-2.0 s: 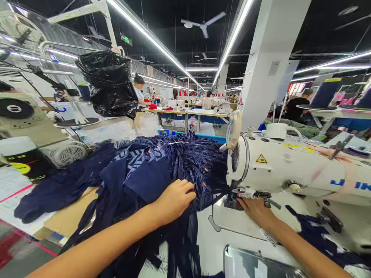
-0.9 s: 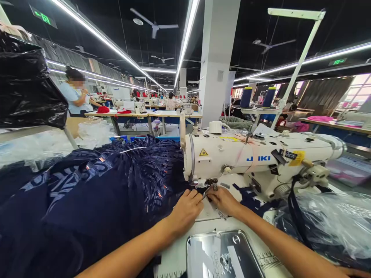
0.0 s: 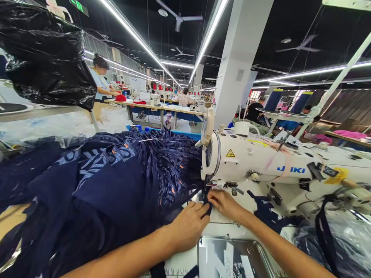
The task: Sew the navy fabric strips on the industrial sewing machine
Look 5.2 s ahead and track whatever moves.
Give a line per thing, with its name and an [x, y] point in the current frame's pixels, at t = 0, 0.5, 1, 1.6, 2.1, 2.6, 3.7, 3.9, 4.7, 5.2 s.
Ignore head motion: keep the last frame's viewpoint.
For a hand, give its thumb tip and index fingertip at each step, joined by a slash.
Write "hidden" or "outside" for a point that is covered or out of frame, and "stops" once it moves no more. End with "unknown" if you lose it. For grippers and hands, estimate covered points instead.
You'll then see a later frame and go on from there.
navy fabric strip: [208, 205] [207, 203] [207, 200] [208, 197] [207, 194] [206, 195] [206, 193] stops
left hand: [202, 225]/[207, 221] [202, 223]/[208, 219] [203, 218]/[209, 215] [205, 213]/[209, 207] [206, 208]/[209, 202] [198, 213]/[204, 210] [192, 214]/[205, 203] [194, 207]/[205, 202] [198, 194]/[201, 195] [196, 193]/[201, 187]
right hand: [211, 200]/[211, 205] [212, 201]/[211, 206] [214, 205]/[206, 205] [216, 199]/[207, 197] [218, 198]/[208, 193] [214, 199]/[208, 196] [214, 203]/[207, 202] [214, 202]/[207, 201] [209, 185]/[202, 183] [214, 193]/[208, 192]

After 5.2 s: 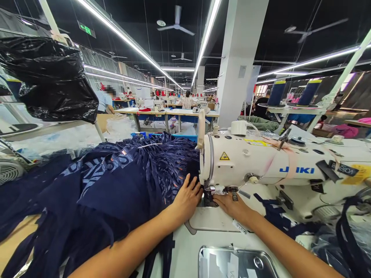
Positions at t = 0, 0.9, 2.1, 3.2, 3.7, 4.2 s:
bundle of navy patterned garments: [122, 181] [122, 181] [122, 181] [107, 188] [110, 197] [117, 185]
navy fabric strip: [207, 197] [206, 197] [208, 196] [199, 201] hidden hidden
left hand: [197, 199]/[202, 192] [199, 195]/[203, 193] [201, 197]/[203, 195] [138, 226]/[140, 235] unknown

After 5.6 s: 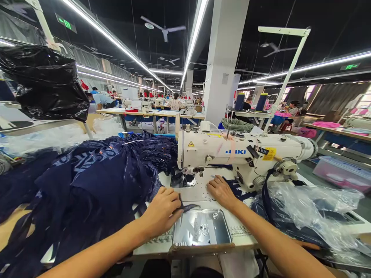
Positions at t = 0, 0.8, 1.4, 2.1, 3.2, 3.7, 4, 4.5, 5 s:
navy fabric strip: [185, 208] [186, 188] [186, 190] [186, 193] [185, 186] [186, 186] [187, 184] stops
left hand: [181, 209]/[176, 214] [178, 196]/[186, 195] [178, 200]/[187, 198] [180, 204]/[186, 202] [181, 202]/[184, 201] [183, 199]/[187, 197] [185, 197]/[187, 195] [186, 195]/[188, 192] [186, 192]/[188, 190]
right hand: [212, 186]/[209, 190] [213, 214]/[212, 213] [225, 176]/[223, 179] [194, 191]/[193, 193] [190, 187]/[190, 191] [194, 189]/[187, 189] [197, 186]/[188, 185] [198, 187]/[188, 184] [196, 184]/[188, 182]

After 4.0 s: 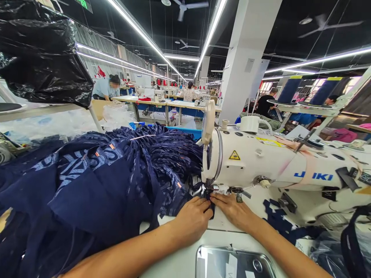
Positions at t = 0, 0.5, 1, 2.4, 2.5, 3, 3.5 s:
left hand: [207, 219]/[210, 215] [208, 215]/[211, 211] [209, 211]/[211, 208] [196, 209]/[205, 206] [196, 208]/[206, 206] [195, 206]/[205, 203] [194, 197]/[204, 196]
right hand: [223, 204]/[209, 199] [223, 204]/[210, 198] [222, 201]/[209, 195] [216, 207]/[208, 206] [215, 208]/[208, 206] [215, 208]/[207, 203] [214, 192]/[207, 192]

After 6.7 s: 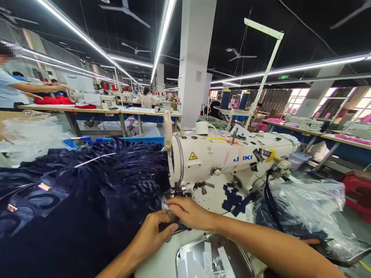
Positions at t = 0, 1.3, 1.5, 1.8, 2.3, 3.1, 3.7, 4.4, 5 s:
navy fabric strip: [172, 218] [182, 215] [182, 212] [178, 210] [179, 208] [180, 205] stops
left hand: [176, 224]/[168, 240] [175, 232]/[183, 229] [178, 236]/[182, 232] [180, 235]/[180, 233] [173, 235]/[181, 233] [179, 226]/[182, 224] [180, 219]/[183, 219] [173, 218]/[178, 215] [173, 223]/[182, 215]
right hand: [170, 207]/[162, 208] [194, 208]/[194, 214] [190, 205]/[188, 212] [184, 207]/[184, 213] [184, 206]/[185, 211] [194, 206]/[182, 207] [194, 205]/[181, 203] [188, 210]/[181, 210] [190, 210]/[182, 213]

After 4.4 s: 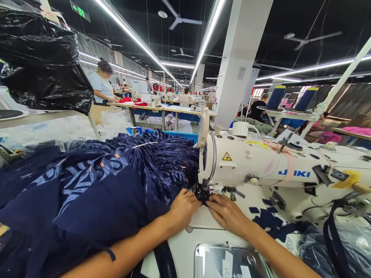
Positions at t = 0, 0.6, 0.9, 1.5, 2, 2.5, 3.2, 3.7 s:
left hand: [197, 208]/[202, 208] [196, 213]/[205, 209] [196, 220]/[203, 208] [196, 209]/[204, 207] [192, 202]/[203, 201] [194, 195]/[194, 195] [192, 194]/[197, 193] [192, 195]/[198, 192]
right hand: [212, 207]/[205, 204] [214, 208]/[205, 207] [213, 210]/[205, 207] [212, 208]/[205, 207] [212, 207]/[206, 199] [210, 188]/[204, 190] [216, 192]/[215, 200] [222, 195]/[220, 202]

